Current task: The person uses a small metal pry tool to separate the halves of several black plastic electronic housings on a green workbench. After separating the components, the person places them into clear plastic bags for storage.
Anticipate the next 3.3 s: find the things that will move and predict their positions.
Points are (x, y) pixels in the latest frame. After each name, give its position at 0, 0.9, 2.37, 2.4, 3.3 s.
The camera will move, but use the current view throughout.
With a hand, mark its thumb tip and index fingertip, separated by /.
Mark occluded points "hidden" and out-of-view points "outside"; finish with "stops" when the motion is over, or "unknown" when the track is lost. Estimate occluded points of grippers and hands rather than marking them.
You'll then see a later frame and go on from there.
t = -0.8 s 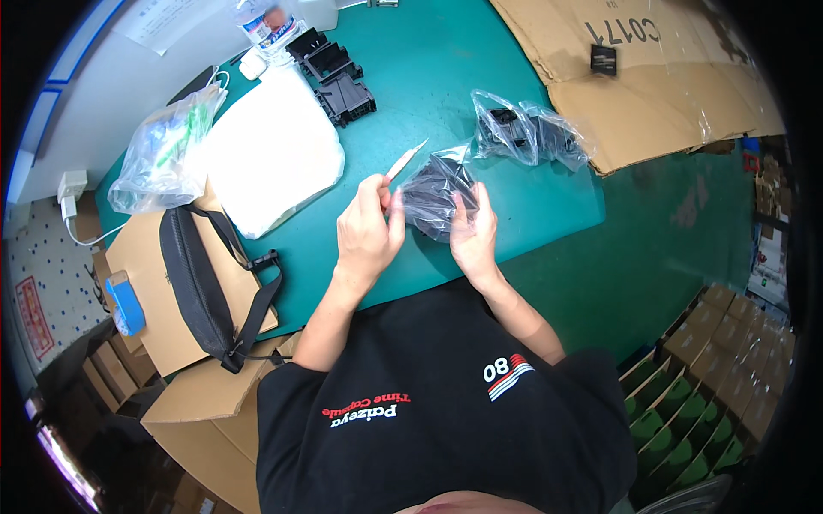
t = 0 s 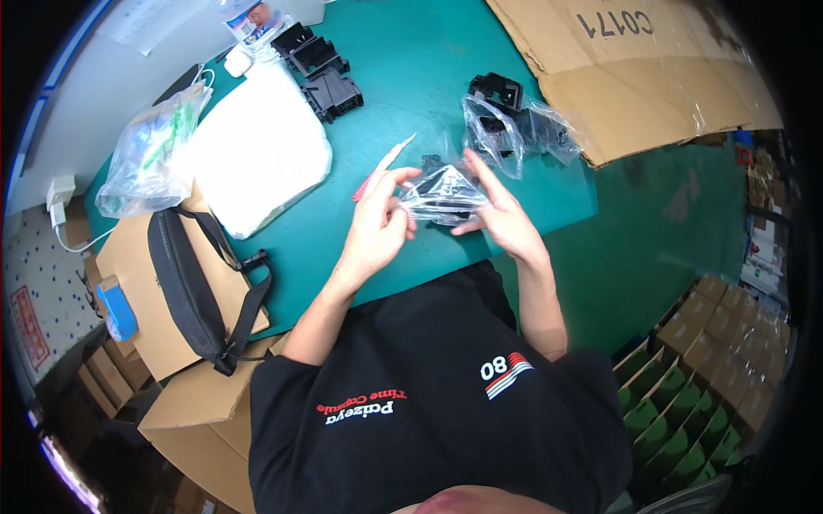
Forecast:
black housing in clear plastic bag: (444, 193) (497, 190) (500, 182) stops
empty clear plastic bag: hidden hidden (367, 223) (366, 221) (333, 231)
left hand: (398, 212)/(419, 178) (325, 181)/(322, 163) (332, 227)/(331, 219) (327, 223)/(328, 221) (299, 204)/(290, 226)
right hand: (477, 205)/(469, 151) (541, 172)/(526, 144) (382, 182)/(382, 181) (386, 180)/(385, 179) (413, 219)/(417, 217)

